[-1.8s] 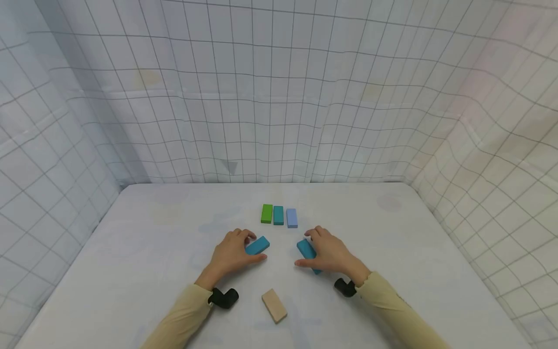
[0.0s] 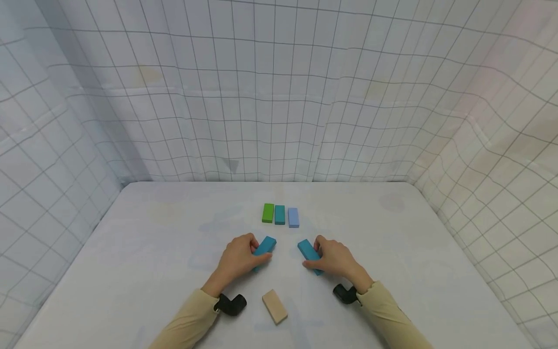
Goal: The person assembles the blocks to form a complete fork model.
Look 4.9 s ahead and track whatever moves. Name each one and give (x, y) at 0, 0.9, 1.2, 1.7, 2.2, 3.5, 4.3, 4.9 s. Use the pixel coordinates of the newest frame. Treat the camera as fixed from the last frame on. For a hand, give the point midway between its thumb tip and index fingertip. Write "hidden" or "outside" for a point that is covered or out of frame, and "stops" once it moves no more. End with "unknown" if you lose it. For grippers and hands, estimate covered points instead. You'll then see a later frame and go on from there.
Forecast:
long teal-blue block: (262, 252) (270, 259) (271, 259) (273, 260) (272, 259) (276, 260) stops
long teal-blue block: (310, 255) (309, 255) (307, 251) (304, 243) (301, 240) (291, 232) (281, 234) (279, 233)
left hand: (255, 253) (264, 258) (263, 257) (264, 257) (262, 253) (268, 272) stops
right hand: (301, 259) (300, 259) (299, 255) (294, 246) (291, 243) (282, 235) (272, 235) (270, 235)

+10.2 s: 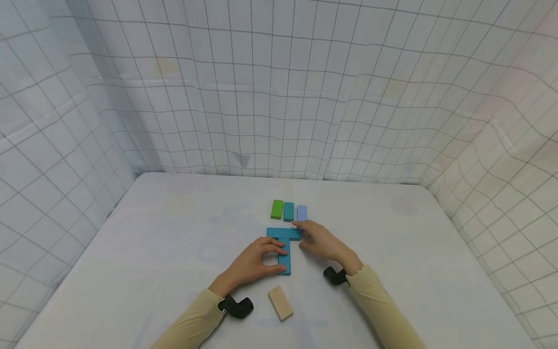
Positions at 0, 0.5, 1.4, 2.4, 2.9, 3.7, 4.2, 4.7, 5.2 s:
natural wood block: (281, 302) (281, 302) (281, 302) (286, 294) (285, 292) (286, 293) (286, 291) stops
right hand: (287, 233) (279, 271) (273, 304) (278, 294) (278, 292) (278, 300) stops

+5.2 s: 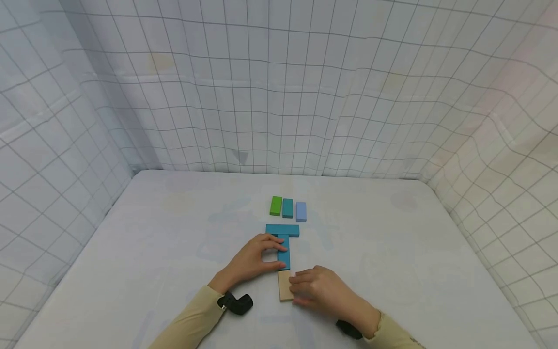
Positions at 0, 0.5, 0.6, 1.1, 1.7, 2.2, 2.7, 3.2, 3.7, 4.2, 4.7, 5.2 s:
right hand: (282, 296) (281, 295) (281, 295) (280, 294) (279, 294) (280, 294) (282, 295) (282, 296) (290, 249) (294, 212) (291, 207) (291, 208)

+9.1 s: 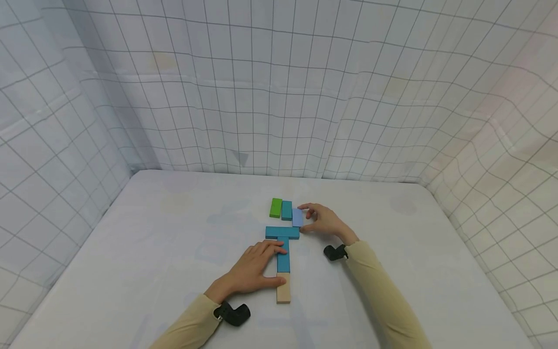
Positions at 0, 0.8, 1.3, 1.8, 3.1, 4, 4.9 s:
right hand: (290, 219) (291, 220) (291, 220) (293, 215) (278, 211) stops

